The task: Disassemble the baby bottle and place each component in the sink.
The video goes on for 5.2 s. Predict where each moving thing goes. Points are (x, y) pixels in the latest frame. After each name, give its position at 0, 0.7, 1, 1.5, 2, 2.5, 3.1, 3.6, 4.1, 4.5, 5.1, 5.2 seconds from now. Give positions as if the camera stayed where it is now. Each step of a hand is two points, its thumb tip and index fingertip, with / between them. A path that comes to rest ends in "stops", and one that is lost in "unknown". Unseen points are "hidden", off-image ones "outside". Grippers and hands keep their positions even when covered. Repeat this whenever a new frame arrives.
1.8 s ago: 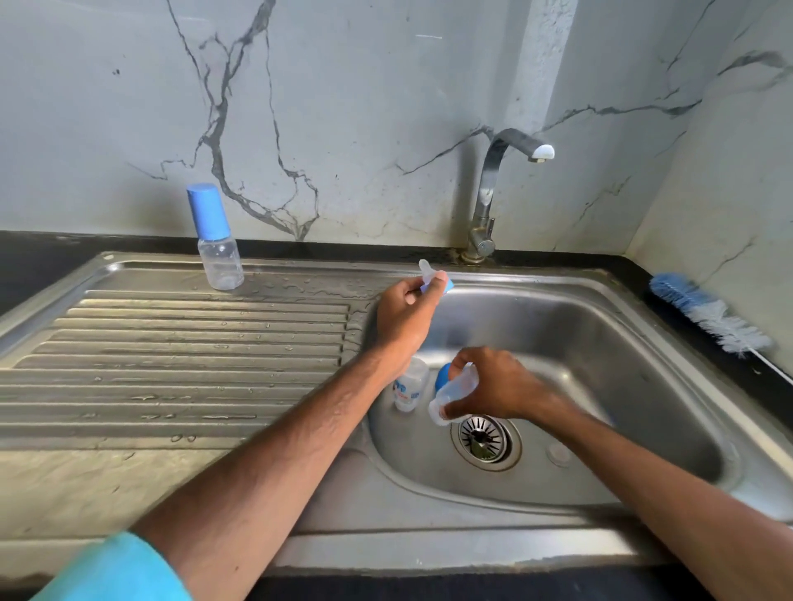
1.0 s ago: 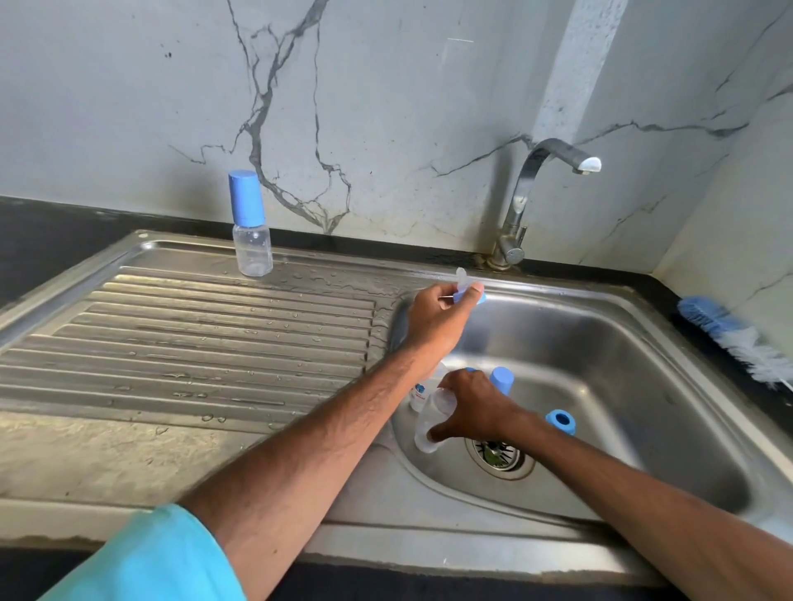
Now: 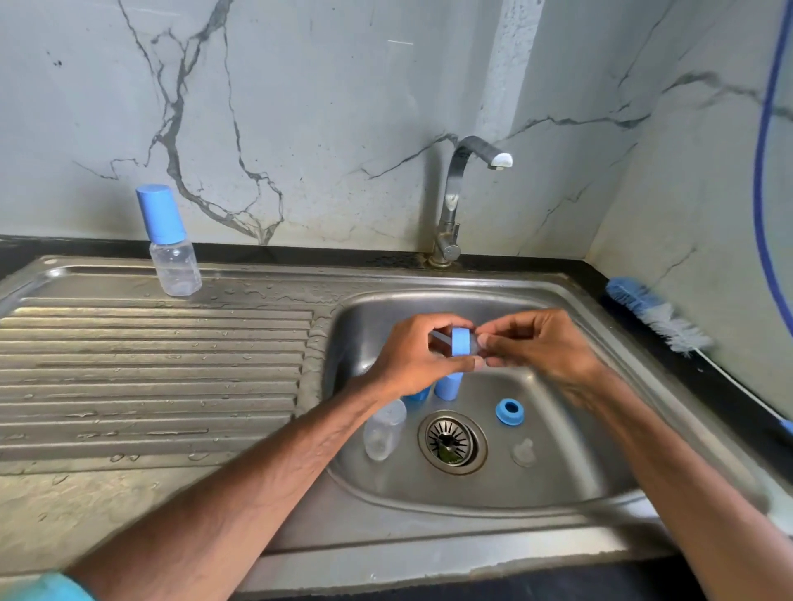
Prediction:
periwinkle bottle screw ring: (461, 342) (464, 344) (469, 345) (461, 352) (470, 370) (440, 365) (466, 384) (462, 391) (462, 395) (469, 390) (527, 389) (526, 392)
clear silicone nipple: (444, 338) (450, 342) (462, 345) (458, 346) (479, 353) (497, 360) (536, 389) (549, 441) (550, 458) stops
left hand: (482, 364)/(473, 329) (474, 351)/(475, 342) (489, 353)/(472, 329) (486, 364)/(475, 353) (482, 369)/(481, 339) (433, 366)/(430, 360) (481, 405)/(469, 376) (474, 408)/(466, 383) (474, 413)/(466, 387) (485, 416)/(470, 375) (466, 410)/(466, 374) (467, 407)/(467, 376)
right hand: (483, 344)/(480, 336) (476, 348)/(478, 341) (482, 354)/(474, 343) (468, 342)/(456, 353) (474, 373)/(464, 365) (511, 363)/(491, 355) (532, 390)/(524, 373) (546, 450)/(554, 433) (547, 455)/(558, 441) (487, 379)/(493, 395) (530, 390)/(524, 375) (528, 390)/(522, 377)

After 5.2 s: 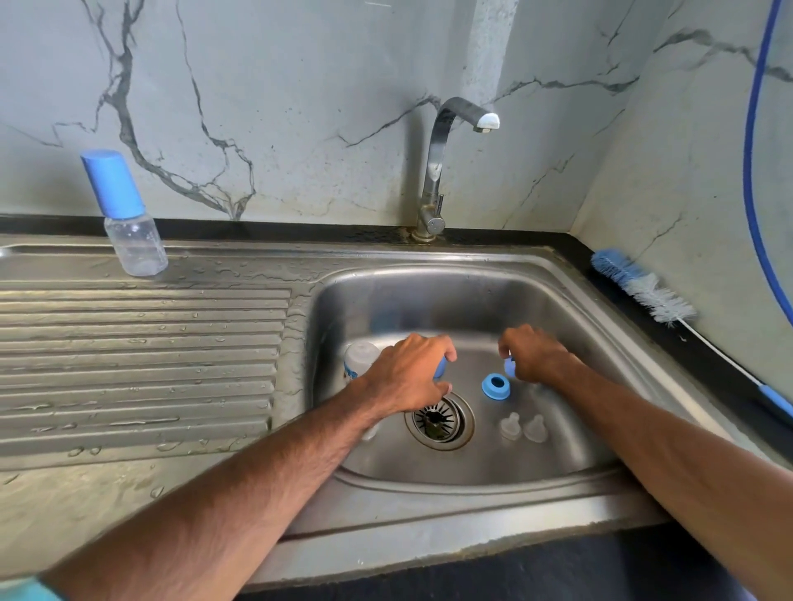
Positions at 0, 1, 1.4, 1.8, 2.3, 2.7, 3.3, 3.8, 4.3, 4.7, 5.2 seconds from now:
clear baby bottle body: (136, 245) (136, 245) (136, 245) (147, 233) (324, 274) (415, 335) (422, 339) (416, 341) (415, 350) (401, 360) (391, 358)
light blue bottle cap: (111, 180) (111, 180) (111, 180) (113, 181) (335, 205) (460, 298) (470, 300) (470, 293) (471, 285) (482, 290) (466, 347)
periwinkle bottle screw ring: (124, 209) (124, 209) (124, 210) (124, 211) (330, 235) (439, 317) (450, 317) (448, 312) (447, 309) (429, 326) (416, 324)
clear silicone nipple: hidden hidden hidden hidden hidden hidden hidden hidden hidden (444, 308) (428, 306)
left hand: (453, 384)/(452, 352) (404, 312)/(417, 294) (160, 223)/(146, 188) (166, 226)/(105, 211) (349, 259)/(322, 233) (451, 344)/(419, 313) (445, 356)/(433, 343) (438, 317)/(435, 327) (455, 324)/(454, 334) (445, 353)/(438, 337) (430, 352)/(400, 341)
right hand: (512, 365)/(506, 352) (430, 342)/(413, 338) (289, 311)/(268, 308) (306, 303)/(283, 301) (367, 252)/(382, 252) (456, 303)/(456, 307) (457, 307)/(454, 311) (458, 305)/(450, 308) (465, 290)/(447, 300) (473, 295)/(473, 288) (472, 356)/(474, 331)

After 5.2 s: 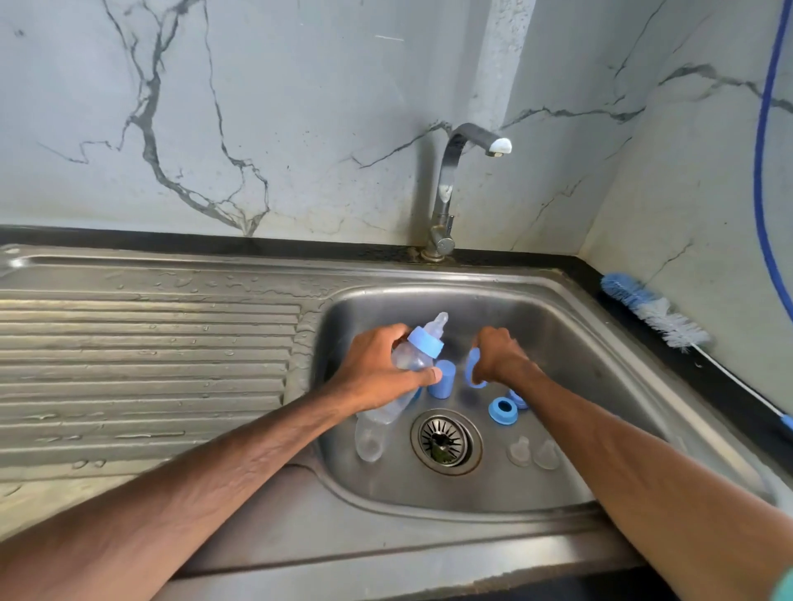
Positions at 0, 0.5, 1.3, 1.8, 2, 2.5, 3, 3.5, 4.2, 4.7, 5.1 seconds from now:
clear baby bottle body: (399, 377) (406, 373) (440, 334) (440, 325) (437, 336) (434, 333) (429, 345) (424, 351) (429, 398) (422, 395) (435, 382)
periwinkle bottle screw ring: (425, 342) (423, 334) (481, 321) (484, 297) (474, 306) (472, 315) (469, 317) (463, 338) (438, 353) (435, 341) (447, 333)
clear silicone nipple: (437, 325) (430, 313) (502, 313) (506, 289) (495, 298) (493, 305) (490, 307) (477, 325) (457, 341) (443, 319) (455, 312)
left hand: (440, 371)/(409, 360) (442, 363)/(415, 346) (465, 356)/(440, 331) (442, 295)/(463, 349) (455, 309)/(436, 321) (461, 336)/(435, 320) (451, 319)/(437, 340) (449, 377)/(408, 334) (450, 414)/(417, 329) (455, 394)/(412, 309) (395, 418)/(398, 350)
right hand: (480, 377)/(482, 351) (470, 383)/(482, 351) (472, 317)/(464, 333) (484, 305)/(463, 313) (469, 312)/(461, 321) (468, 318)/(459, 325) (466, 318)/(456, 328) (455, 349)/(468, 352) (431, 361)/(439, 348) (419, 354)/(425, 339) (432, 347)/(442, 334)

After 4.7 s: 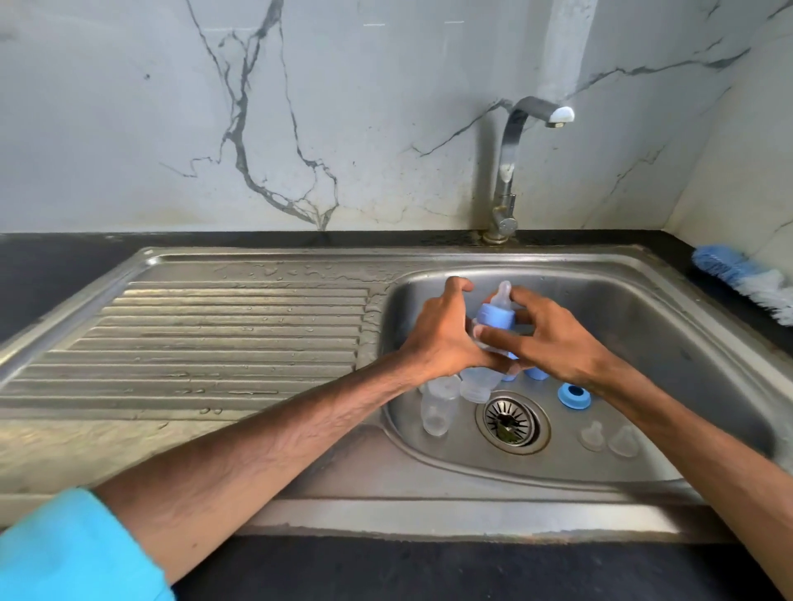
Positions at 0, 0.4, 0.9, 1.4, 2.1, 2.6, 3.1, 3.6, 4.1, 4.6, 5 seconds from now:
clear baby bottle body: (483, 369) (495, 357) (494, 364) (486, 378) (473, 390) (471, 413) stops
periwinkle bottle screw ring: (496, 317) (509, 310) (504, 316) (495, 333) (503, 331) (506, 327) (506, 330) (525, 329) (563, 308) (556, 295) (548, 296)
clear silicone nipple: (503, 295) (517, 289) (512, 294) (500, 311) (506, 314) (510, 309) (508, 312) (519, 307) (544, 302) (539, 293) hidden
left hand: (517, 370)/(472, 289) (458, 392)/(460, 329) (447, 412)/(450, 372) (475, 400)/(466, 334) (486, 405)/(478, 353) (466, 431)/(476, 380) (470, 437)/(481, 380) (506, 340)/(516, 293) (549, 307)/(548, 292) (534, 300)/(534, 286) (534, 303)/(534, 297)
right hand: (479, 330)/(486, 316) (493, 324)/(503, 311) (489, 331)/(498, 317) (478, 347)/(485, 328) (492, 334)/(490, 340) (495, 328)/(495, 336) (496, 331)/(497, 337) (533, 342)/(526, 342) (560, 315)/(548, 309) (560, 302)/(549, 291) (539, 312)/(542, 287)

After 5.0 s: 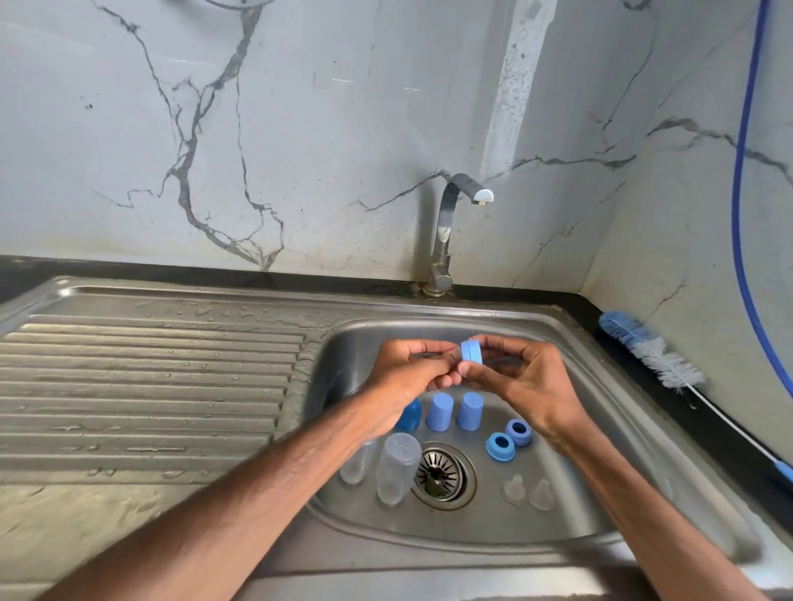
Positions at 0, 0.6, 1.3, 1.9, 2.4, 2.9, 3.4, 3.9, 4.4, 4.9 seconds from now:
periwinkle bottle screw ring: (471, 354) (467, 353) (450, 352) (450, 358) (464, 377) (474, 389) (480, 408) (468, 425) (504, 445) (534, 461)
clear silicone nipple: hidden hidden (484, 349) (485, 373) (512, 431) (534, 480) (535, 483) stops
left hand: (459, 360)/(459, 354) (449, 361)/(453, 351) (440, 351)/(448, 354) (442, 359)/(449, 363) (455, 372)/(462, 379) (465, 384)/(466, 386) (475, 408)/(474, 402) (477, 394)/(462, 405) (445, 372)/(444, 388) (432, 356)/(435, 377)
right hand: (461, 370)/(466, 345) (453, 369)/(470, 337) (473, 348)/(470, 350) (478, 365)/(478, 365) (541, 467)/(546, 452) (551, 473)/(537, 477) (544, 466)/(529, 475) (461, 427)/(460, 398) (524, 445)/(531, 437) (522, 458)/(543, 452)

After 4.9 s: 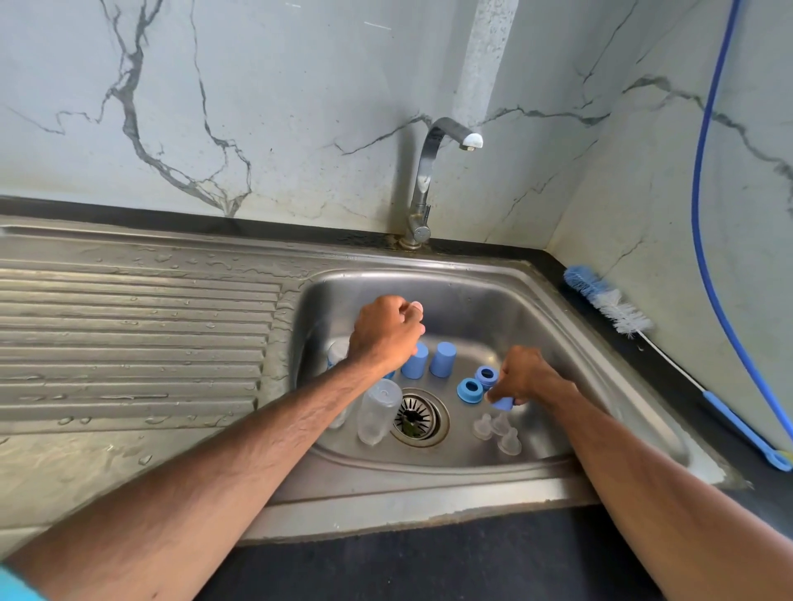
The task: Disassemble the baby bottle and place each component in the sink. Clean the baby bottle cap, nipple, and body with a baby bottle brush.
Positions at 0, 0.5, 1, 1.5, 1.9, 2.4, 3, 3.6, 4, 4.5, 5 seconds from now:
translucent deep blue bottle cap: (387, 368) (387, 368) (387, 368) (387, 368) (391, 367) (460, 269) (499, 314) (447, 292) (399, 276) stops
blue and white bottle brush: (632, 321) (632, 321) (632, 321) (632, 321) (632, 321) (632, 321) (637, 332) (544, 316) (530, 320) (510, 331) (500, 332)
left hand: (415, 304)/(416, 325) (415, 316)/(419, 332) (404, 323)/(410, 330) (405, 354)/(394, 330) (388, 364)/(389, 341) (458, 257)/(442, 273) (502, 305)/(491, 313) (442, 273)/(443, 289) (390, 257)/(398, 274) (396, 256)/(393, 275) (412, 256)/(413, 279)
right hand: (492, 399)/(510, 393) (488, 390)/(513, 383) (494, 356)/(508, 362) (470, 333)/(479, 340) (470, 331)/(477, 338) (520, 305)/(509, 307) (610, 327)/(629, 319) (554, 297)/(536, 279) (495, 308)/(506, 291) (485, 324)/(486, 300) (467, 351)/(493, 293)

